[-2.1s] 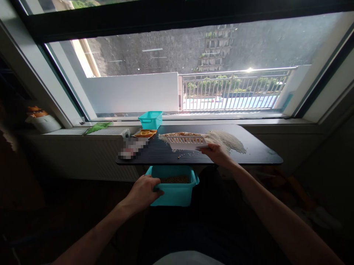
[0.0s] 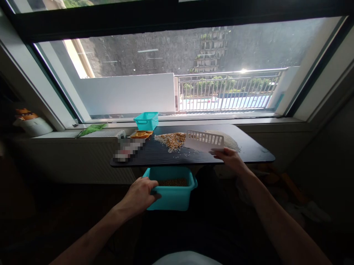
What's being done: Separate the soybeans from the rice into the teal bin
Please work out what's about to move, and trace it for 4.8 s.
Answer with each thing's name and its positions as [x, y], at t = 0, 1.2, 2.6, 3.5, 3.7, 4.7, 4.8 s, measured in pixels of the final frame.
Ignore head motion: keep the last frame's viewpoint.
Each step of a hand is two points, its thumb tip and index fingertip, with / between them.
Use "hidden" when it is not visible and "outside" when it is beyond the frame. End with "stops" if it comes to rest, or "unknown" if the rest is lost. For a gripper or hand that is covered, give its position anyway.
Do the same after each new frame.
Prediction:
teal plastic bin with beans: [170, 189] [180, 189] [171, 188] [175, 188] stops
white slotted plastic scraper: [204, 141] [202, 141] [193, 151] [201, 141] [196, 138] [200, 146] [202, 146]
left hand: [158, 193]/[154, 195] [169, 193]/[166, 195] [161, 192]/[158, 195] [165, 193]/[161, 195] stops
right hand: [213, 151]/[210, 150] [209, 148]/[209, 148] [201, 161]/[199, 164] [207, 150]/[206, 151] [202, 147]/[201, 148] [208, 154]/[207, 155] [209, 155]/[209, 156]

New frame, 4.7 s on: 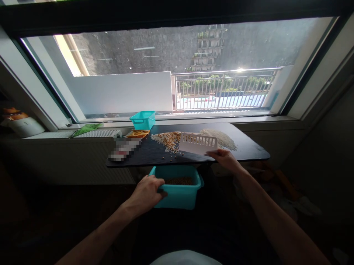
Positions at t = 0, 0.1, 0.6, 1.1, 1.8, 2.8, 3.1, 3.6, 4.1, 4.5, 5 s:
teal plastic bin with beans: [176, 188] [177, 188] [174, 189] [159, 187] [147, 188] [174, 188] stops
white slotted plastic scraper: [198, 144] [200, 144] [193, 152] [179, 149] [179, 145] [193, 143] [192, 145] [194, 145] [188, 145] [204, 150] [193, 151]
left hand: [164, 192]/[161, 194] [165, 192]/[161, 194] [162, 193]/[157, 195] [146, 192]/[143, 194] [136, 193]/[131, 196] [162, 192]/[157, 194] stops
right hand: [206, 153]/[205, 153] [208, 154]/[207, 154] [203, 159]/[201, 159] [188, 156]/[186, 157] [187, 152]/[186, 152] [201, 151]/[200, 152] [201, 153]/[200, 154] [202, 154]/[202, 154] [196, 153]/[197, 155] [213, 159]/[211, 159] [202, 160]/[202, 161]

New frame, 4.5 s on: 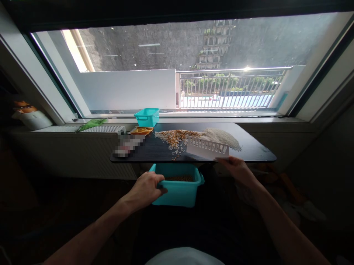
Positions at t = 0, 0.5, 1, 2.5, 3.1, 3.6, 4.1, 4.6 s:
teal plastic bin with beans: [176, 185] [176, 185] [175, 185] [174, 200] [168, 205] [172, 203] [178, 189] [183, 187]
white slotted plastic scraper: [207, 149] [196, 150] [191, 151] [198, 169] [175, 157] [200, 155] [217, 145] [212, 143]
left hand: [165, 188]/[160, 190] [164, 189]/[158, 190] [162, 189]/[157, 190] [156, 213]/[163, 213] [147, 215]/[153, 216] [152, 212]/[159, 215] [162, 198]/[167, 204] [170, 194]/[172, 199]
right hand: [216, 159]/[214, 158] [205, 159]/[205, 160] [201, 159]/[199, 160] [209, 168]/[204, 159] [189, 161]/[182, 153] [210, 164]/[204, 154] [226, 153]/[221, 149] [222, 151]/[217, 149]

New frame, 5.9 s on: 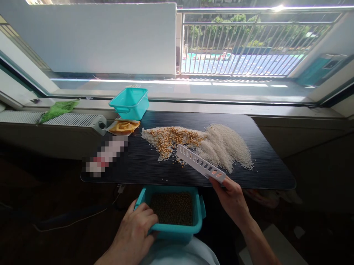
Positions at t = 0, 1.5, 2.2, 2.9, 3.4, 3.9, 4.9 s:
teal plastic bin with beans: [170, 213] [168, 211] [166, 212] [156, 209] [144, 208] [155, 208] [156, 208]
white slotted plastic scraper: [201, 165] [206, 174] [204, 187] [181, 175] [162, 184] [192, 153] [194, 163]
left hand: [150, 226]/[153, 234] [146, 227]/[151, 233] [144, 227]/[148, 234] [137, 223]/[140, 230] [125, 226]/[127, 233] [134, 224]/[139, 231] [135, 223]/[139, 230]
right hand: [212, 177]/[206, 174] [218, 188]/[211, 184] [216, 199]/[209, 195] [194, 186]/[187, 183] [180, 187]/[175, 190] [200, 164]/[197, 163] [204, 176]/[199, 172]

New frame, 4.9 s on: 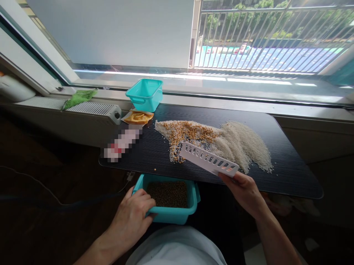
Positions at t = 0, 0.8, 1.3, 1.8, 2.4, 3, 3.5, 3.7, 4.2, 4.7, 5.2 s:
teal plastic bin with beans: [166, 199] [166, 199] [171, 200] [164, 198] [147, 193] [123, 188] [107, 185] [111, 191] [160, 201] [164, 199] [173, 200]
white slotted plastic scraper: [208, 160] [207, 162] [218, 168] [211, 179] [168, 172] [136, 164] [108, 168] [121, 176] [179, 193] [186, 184] [193, 182]
left hand: [147, 210]/[150, 217] [147, 209]/[150, 216] [152, 211]/[155, 217] [147, 209]/[147, 216] [129, 207]/[130, 213] [107, 203]/[108, 209] [92, 201]/[96, 203] [95, 208]/[98, 211] [143, 214]/[144, 219] [148, 212]/[148, 216] [157, 213]/[156, 216]
right hand: [219, 174]/[212, 169] [216, 175]/[210, 170] [227, 185]/[221, 179] [220, 195]/[214, 191] [181, 178]/[175, 178] [153, 168]/[148, 170] [128, 168]/[123, 174] [144, 177]/[136, 179] [197, 200]/[187, 192] [202, 192]/[193, 180] [207, 191]/[199, 176]

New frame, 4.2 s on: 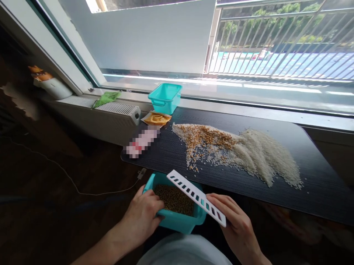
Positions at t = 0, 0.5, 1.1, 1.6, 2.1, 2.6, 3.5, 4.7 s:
teal plastic bin with beans: [174, 203] [178, 201] [186, 204] [188, 205] [186, 206] [188, 206] [182, 203] [180, 201]
white slotted plastic scraper: [196, 197] [203, 189] [211, 188] [206, 190] [202, 191] [229, 173] [225, 171] [217, 178]
left hand: [158, 213]/[158, 219] [162, 212]/[162, 216] [170, 215]/[169, 217] [169, 214]/[167, 212] [171, 213]/[171, 212] [168, 213]/[170, 220] [164, 211]/[165, 218] [163, 208]/[164, 215]
right hand: [215, 208]/[205, 197] [221, 200]/[212, 186] [225, 200]/[218, 183] unknown

